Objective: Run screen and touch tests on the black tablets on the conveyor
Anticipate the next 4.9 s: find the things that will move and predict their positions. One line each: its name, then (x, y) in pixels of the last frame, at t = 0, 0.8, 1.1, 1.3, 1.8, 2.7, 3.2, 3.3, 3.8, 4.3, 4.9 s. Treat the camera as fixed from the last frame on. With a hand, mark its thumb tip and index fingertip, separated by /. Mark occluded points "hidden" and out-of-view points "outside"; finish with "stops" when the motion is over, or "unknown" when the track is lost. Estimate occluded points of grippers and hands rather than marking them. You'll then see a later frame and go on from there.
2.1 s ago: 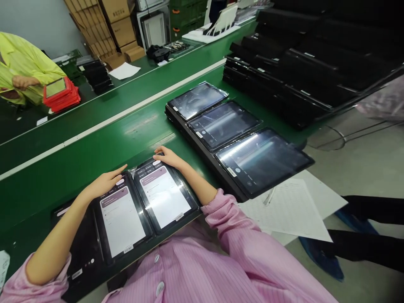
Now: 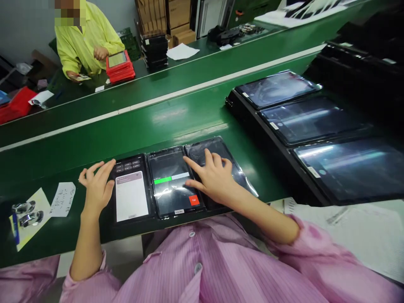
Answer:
left hand: (114, 177)/(116, 161) (121, 188)/(121, 168) (137, 198)/(137, 182) (139, 196)/(137, 183) (129, 189)/(125, 175) (147, 170)/(141, 158) (146, 166)/(142, 159) (146, 165)/(143, 159) (169, 154)/(169, 144) (178, 168)/(186, 161) (178, 168)/(185, 158)
right hand: (182, 179)/(184, 157) (210, 183)/(212, 165) (235, 177)/(238, 160) (245, 171)/(249, 154) (251, 165)/(254, 147) (229, 152)/(230, 154) (228, 152)/(227, 149) stops

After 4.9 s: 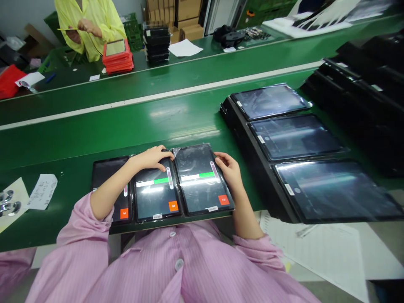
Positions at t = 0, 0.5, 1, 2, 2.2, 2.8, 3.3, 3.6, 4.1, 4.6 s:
left hand: (164, 170)/(172, 161) (137, 169)/(137, 150) (74, 187)/(90, 173) unknown
right hand: (214, 158)/(214, 155) (215, 158)/(214, 155) (214, 159)/(214, 155) (214, 159)/(214, 155) (223, 161)/(217, 156) (202, 206)/(192, 208) (196, 203)/(191, 208) (215, 182)/(205, 177) (212, 153)/(212, 150) (213, 152)/(212, 150)

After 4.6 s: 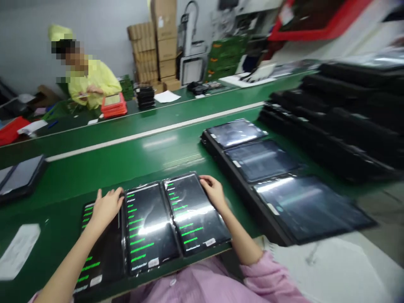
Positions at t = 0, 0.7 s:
left hand: (122, 197)/(123, 194) (134, 188)/(138, 181)

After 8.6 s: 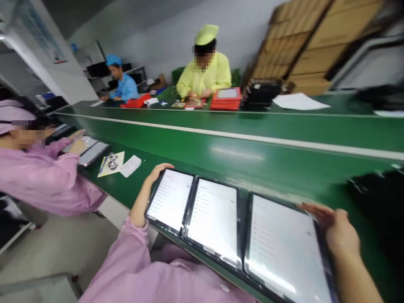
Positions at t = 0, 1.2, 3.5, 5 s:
left hand: (166, 169)/(172, 167) (160, 176)/(160, 166) (185, 217)/(192, 205) (167, 201)/(160, 187)
right hand: (360, 205)/(319, 208) (259, 253)/(255, 241) (295, 257)/(281, 240) (337, 279)/(316, 259)

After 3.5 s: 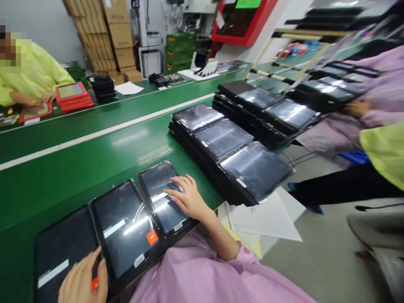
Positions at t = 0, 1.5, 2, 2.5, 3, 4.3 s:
left hand: (102, 263)/(96, 246) (57, 290)/(30, 288) outside (80, 234)/(74, 219) (87, 239)/(82, 230) (69, 218)/(69, 205)
right hand: (170, 196)/(163, 191) (182, 189)/(176, 186) (185, 190)/(176, 184) (126, 203)/(119, 185) (126, 206)/(123, 196) (165, 172)/(164, 165)

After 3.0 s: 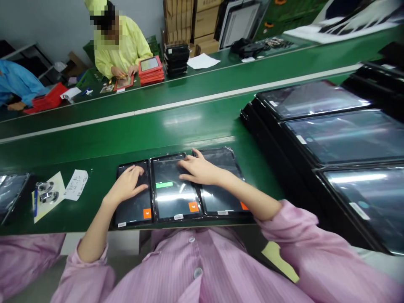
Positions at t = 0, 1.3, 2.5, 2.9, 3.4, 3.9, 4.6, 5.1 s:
left hand: (147, 183)/(144, 175) (138, 163)/(138, 155) (194, 157)/(187, 148) (197, 150)/(194, 146) (187, 154)/(190, 145) (153, 157)/(154, 152) (128, 201)/(137, 201) (134, 192)/(137, 179)
right hand: (179, 172)/(177, 164) (225, 158)/(225, 151) (230, 138)/(222, 144) (226, 139)/(220, 149) (224, 146)/(221, 144) (222, 149)/(220, 141) (190, 215)/(188, 189) (188, 191)/(186, 174)

